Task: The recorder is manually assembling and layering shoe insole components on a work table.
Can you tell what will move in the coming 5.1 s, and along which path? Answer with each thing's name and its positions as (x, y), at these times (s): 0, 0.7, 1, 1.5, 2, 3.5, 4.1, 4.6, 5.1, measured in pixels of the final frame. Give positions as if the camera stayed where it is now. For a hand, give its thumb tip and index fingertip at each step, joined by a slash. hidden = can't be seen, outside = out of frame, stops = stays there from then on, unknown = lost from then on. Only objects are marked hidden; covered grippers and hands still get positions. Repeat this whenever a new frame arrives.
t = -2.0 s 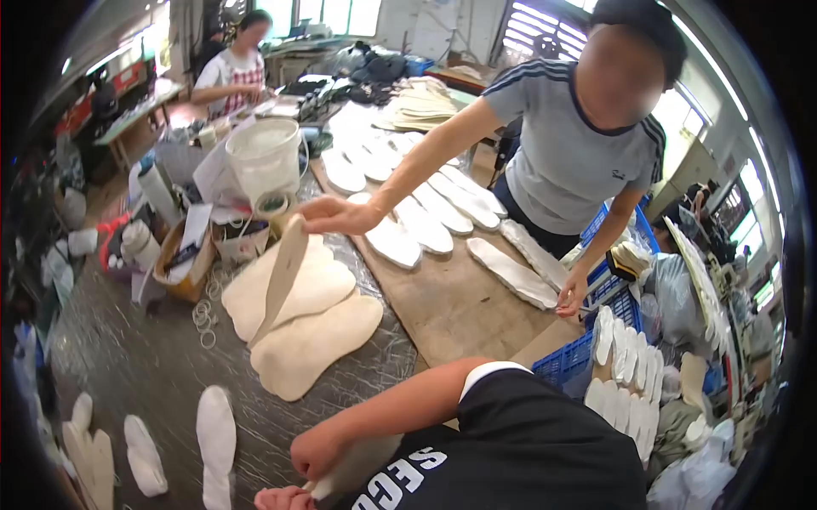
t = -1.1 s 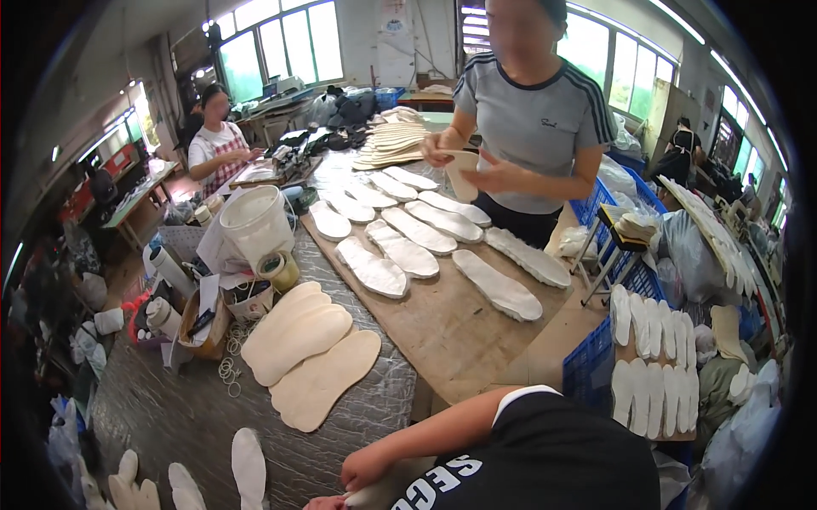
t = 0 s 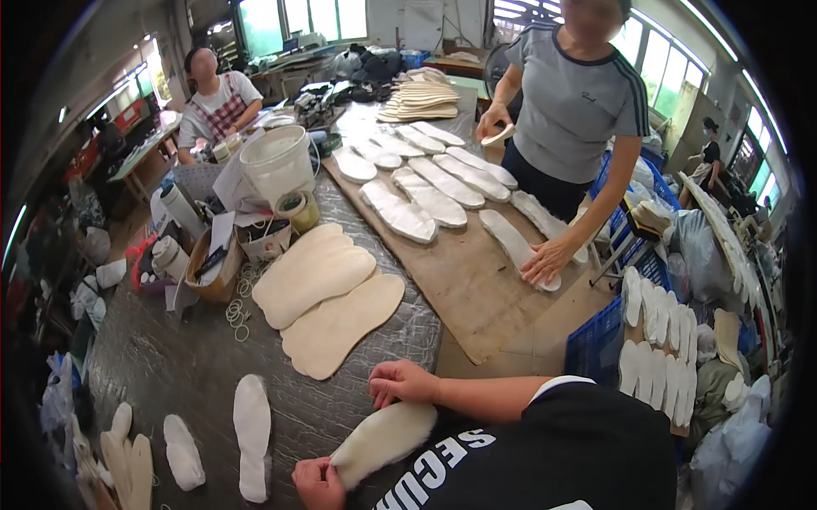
fur-lined beige insole: (382, 441) (377, 441) (374, 442) (365, 443) (371, 442) (334, 465) (335, 467) (394, 434) (330, 472)
left hand: (328, 470)/(327, 469) (317, 471)/(318, 471) (316, 480)/(317, 479) (313, 480)/(313, 479) (336, 481)/(333, 478) (366, 489)/(348, 484) (352, 489)/(344, 493) (321, 496)/(315, 489) outside/(272, 489)
right hand: (369, 383)/(368, 390) (358, 378)/(356, 387) (353, 382)/(354, 390) (356, 387)/(357, 391) (380, 385)/(374, 386) (390, 463)/(375, 455) (393, 464)/(377, 454) (357, 486)/(356, 479) (376, 489)/(353, 474)

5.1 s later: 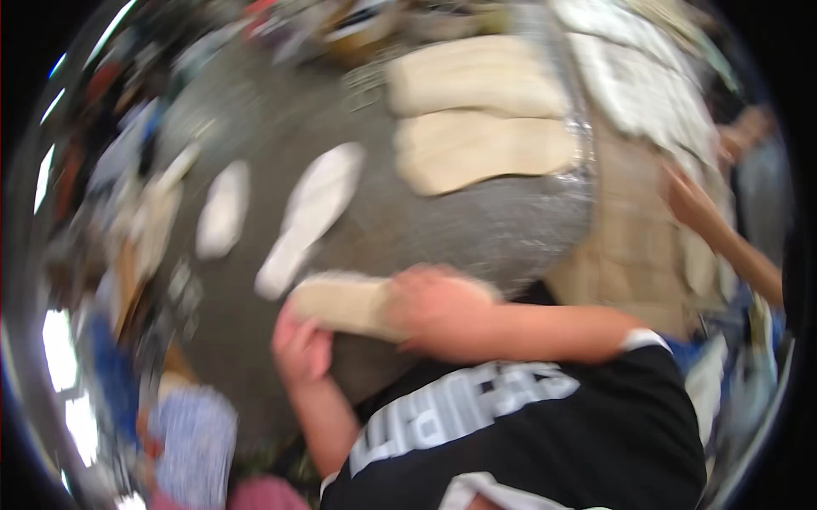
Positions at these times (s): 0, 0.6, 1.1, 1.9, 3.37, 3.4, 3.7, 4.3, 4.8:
fur-lined beige insole: (380, 307) (297, 338) (313, 339) (220, 382) stops
beige felt insole: (488, 153) (488, 153) (488, 153) (488, 153) (510, 148) (509, 147) (509, 158) (513, 168) (620, 182)
left hand: (312, 322)/(305, 287) (297, 308)/(297, 302) (364, 327)/(331, 288) (260, 319)/(236, 300) (435, 181)/(419, 163) (431, 179)/(415, 161) (414, 172)/(417, 170) (428, 166)/(415, 171) (412, 158)/(409, 163)
right hand: (410, 349)/(399, 318) (443, 345)/(404, 306) (432, 349)/(401, 300) (408, 325)/(391, 281) (438, 198)/(439, 166) (438, 201)/(438, 167) (437, 190)/(441, 162) (444, 180)/(448, 173) (662, 129)/(646, 115)

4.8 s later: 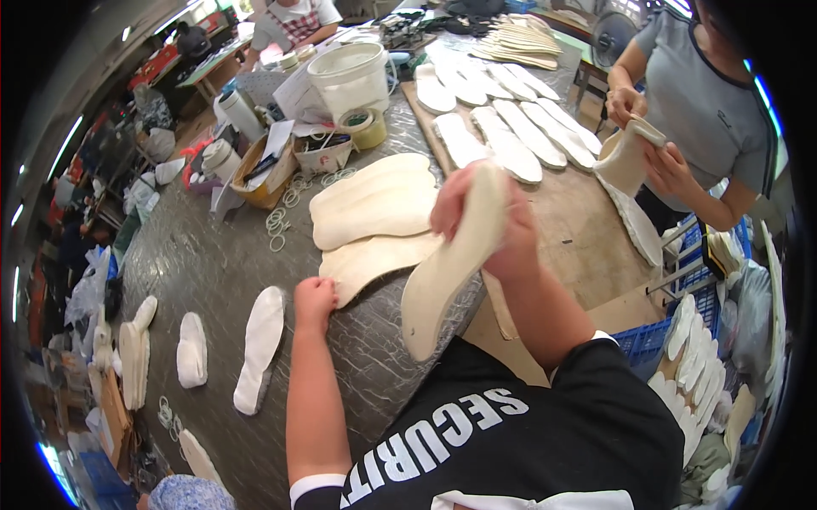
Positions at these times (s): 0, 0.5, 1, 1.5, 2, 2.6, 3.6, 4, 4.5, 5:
beige felt insole: (453, 261) (348, 367) (333, 400) (333, 400) (333, 400) (333, 400) (344, 399) (293, 427) (264, 429) (266, 462)
white fur insole liner: (259, 348) (259, 348) (259, 348) (259, 348) (259, 348) (259, 348) (259, 348) (259, 350) (322, 390) (337, 393)
curled white fur insole liner: (637, 226) (637, 226) (637, 226) (637, 226) (632, 207) (610, 224) (566, 210) stops
left hand: (330, 281)/(330, 286) (258, 400)/(260, 389) (247, 444)/(245, 440) (252, 427)/(246, 426) (253, 432)/(248, 431) (259, 430)/(253, 427) (351, 424)/(321, 383) (274, 448)/(253, 425) (258, 462)/(247, 435) outside/(295, 447)
right hand: (468, 204)/(453, 200) (285, 394)/(282, 386) (491, 266)/(491, 264) (640, 267)/(648, 252) (650, 255)/(653, 249) (631, 234)/(633, 212) (510, 257)/(504, 247) (283, 350)/(275, 348) (357, 408)/(360, 403) (367, 384)/(365, 375)

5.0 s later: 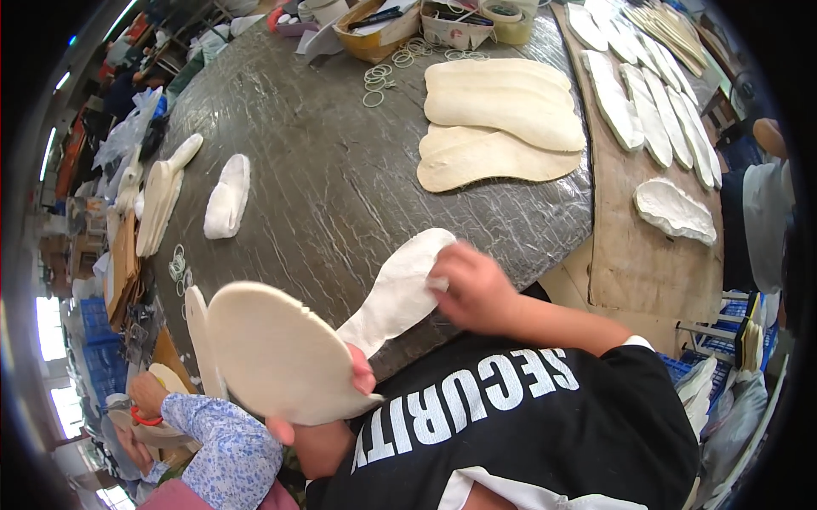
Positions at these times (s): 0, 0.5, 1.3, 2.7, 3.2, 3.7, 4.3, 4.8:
beige felt insole: (287, 357) (389, 294) (405, 288) (421, 280) (426, 287) (410, 297) (424, 282) (434, 281)
white fur insole liner: (397, 291) (440, 271) (450, 276) hidden hidden (358, 297) (377, 302) (373, 303)
left hand: (270, 436)/(332, 348) (409, 354)/(363, 279) (422, 346)/(379, 271) (434, 333)/(406, 260) (444, 335)/(414, 255) (348, 327)/(336, 300) (351, 305)/(360, 306) (362, 301)/(367, 301)
right hand: (431, 290)/(435, 279) (463, 251)/(447, 246) (463, 251)/(444, 250) (483, 262)/(471, 228) (457, 315)/(416, 244) (433, 298)/(407, 245) (398, 279)/(403, 277) (400, 287)/(414, 278)

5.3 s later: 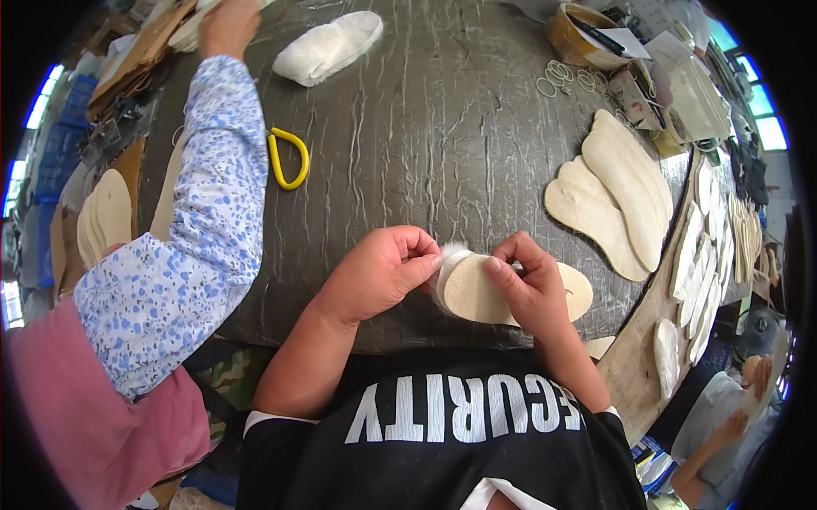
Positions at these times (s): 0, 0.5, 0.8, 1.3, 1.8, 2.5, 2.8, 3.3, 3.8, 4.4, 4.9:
beige felt insole: (513, 291) (515, 292) (517, 291) (511, 293) (490, 291) (477, 295) (491, 286) (497, 246) (492, 246) (487, 247) (488, 253)
white fur insole liner: (447, 268) (451, 262) (454, 259) (458, 253) hidden hidden hidden (555, 246) (557, 256) (549, 274) (552, 285)
left hand: (438, 260)/(441, 264) (444, 260)/(448, 263) (446, 259)/(449, 265) (443, 275)/(428, 263) (406, 251)/(397, 229) (436, 338)/(456, 265) (434, 316)/(455, 237) (462, 268)/(473, 226) (480, 261)/(481, 238) (462, 264)/(475, 263) (465, 264)/(488, 246)
right hand: (482, 267)/(493, 272) (482, 266)/(493, 273) (478, 266)/(490, 273) (460, 273)/(479, 265) (495, 340)/(528, 254) (475, 351)/(501, 261) (510, 322)/(512, 266) (500, 278)/(512, 247) (499, 266)/(509, 258) (496, 269)/(505, 261) (501, 275)/(502, 263)

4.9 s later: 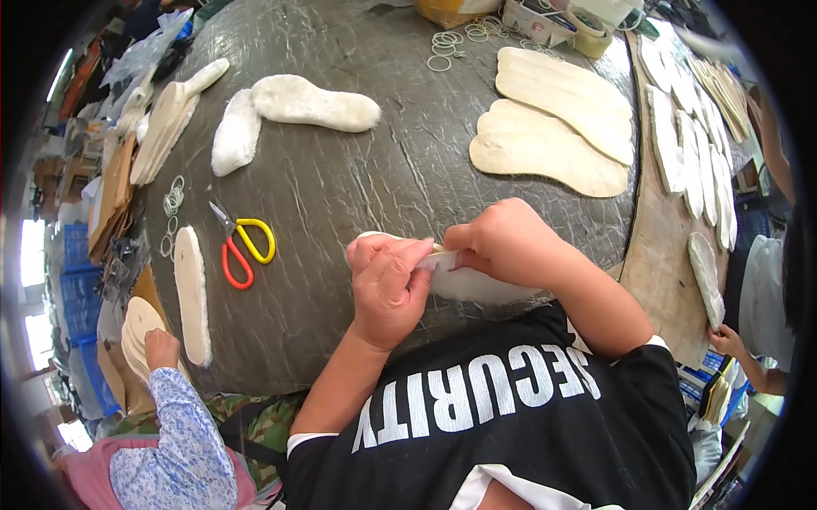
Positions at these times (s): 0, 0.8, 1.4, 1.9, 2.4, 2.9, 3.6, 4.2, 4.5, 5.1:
white fur insole liner: (467, 282) (425, 270) (425, 281) (402, 282) (153, 262) (154, 257) (154, 257) (154, 257) (154, 257) hidden
folded white fur insole liner: (236, 133) (236, 133) (236, 133) (236, 133) (236, 133) (238, 129) (169, 179) (343, 277) (368, 283) (385, 241)
left hand: (424, 268)/(429, 249) (433, 315)/(413, 241) (413, 309)/(391, 255) (361, 284)/(359, 268) (202, 296)/(196, 281) (248, 147)/(211, 144) (159, 179)/(131, 170) (302, 303)/(305, 263) (318, 308)/(332, 274) (280, 273)/(280, 250)
right hand: (464, 262)/(462, 250) (440, 317)/(426, 242) (489, 294)/(480, 234) (513, 253)/(509, 221) (499, 263)/(500, 246) (501, 254)/(504, 243) (453, 240)/(453, 224) (432, 219)/(422, 204) (414, 237)/(417, 210) (478, 238)/(477, 224)

